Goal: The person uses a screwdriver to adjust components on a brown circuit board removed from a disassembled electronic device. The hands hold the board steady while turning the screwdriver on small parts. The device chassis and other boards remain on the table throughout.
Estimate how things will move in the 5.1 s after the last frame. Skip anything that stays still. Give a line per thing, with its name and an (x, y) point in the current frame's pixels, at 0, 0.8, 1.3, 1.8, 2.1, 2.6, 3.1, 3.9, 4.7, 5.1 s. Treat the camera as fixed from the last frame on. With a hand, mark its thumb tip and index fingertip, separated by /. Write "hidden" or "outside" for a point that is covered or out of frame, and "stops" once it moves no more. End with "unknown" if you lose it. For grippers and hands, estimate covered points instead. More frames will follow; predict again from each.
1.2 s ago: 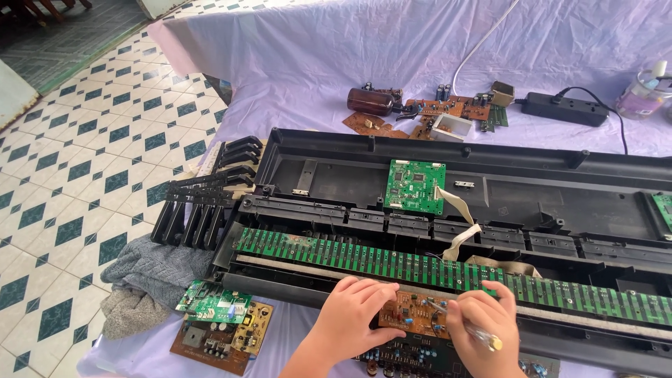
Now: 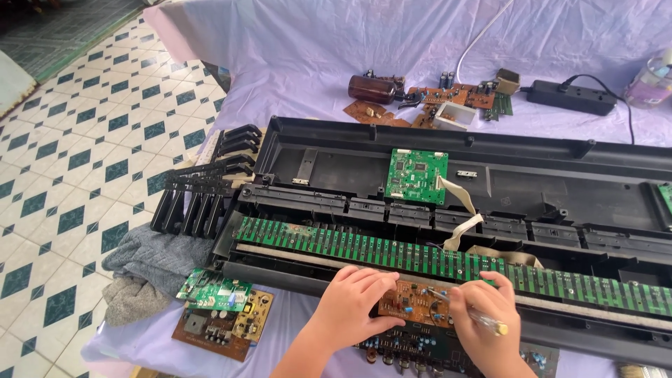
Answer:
clear-handled screwdriver with yellow cap: (472, 312) (498, 329) outside outside outside outside outside outside outside outside
left hand: (405, 324)/(397, 281) (405, 325)/(397, 285) (403, 325)/(392, 294) (400, 325)/(392, 310) (392, 362)/(384, 341) (396, 363)/(384, 326) (394, 359)/(388, 337) (396, 358)/(389, 336) (397, 355)/(390, 327) (399, 357)/(390, 328)
right hand: (454, 290)/(454, 312) (483, 295)/(477, 325) outside outside outside outside outside (580, 374)/outside (579, 377)/outside (570, 371)/outside

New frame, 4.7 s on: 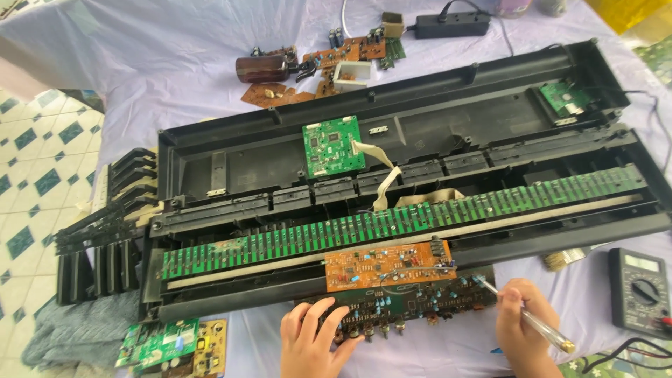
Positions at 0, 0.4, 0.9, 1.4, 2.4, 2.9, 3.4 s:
clear-handled screwdriver with yellow cap: (524, 314) (521, 312) (517, 311) (516, 310) (523, 298) (528, 318) (528, 318)
right hand: (513, 291)/(500, 302) (505, 289)/(494, 312) (504, 288)/(493, 310) (502, 288)/(493, 310) (511, 288)/(525, 293) (592, 311)/(599, 328) (593, 342)/(531, 250)

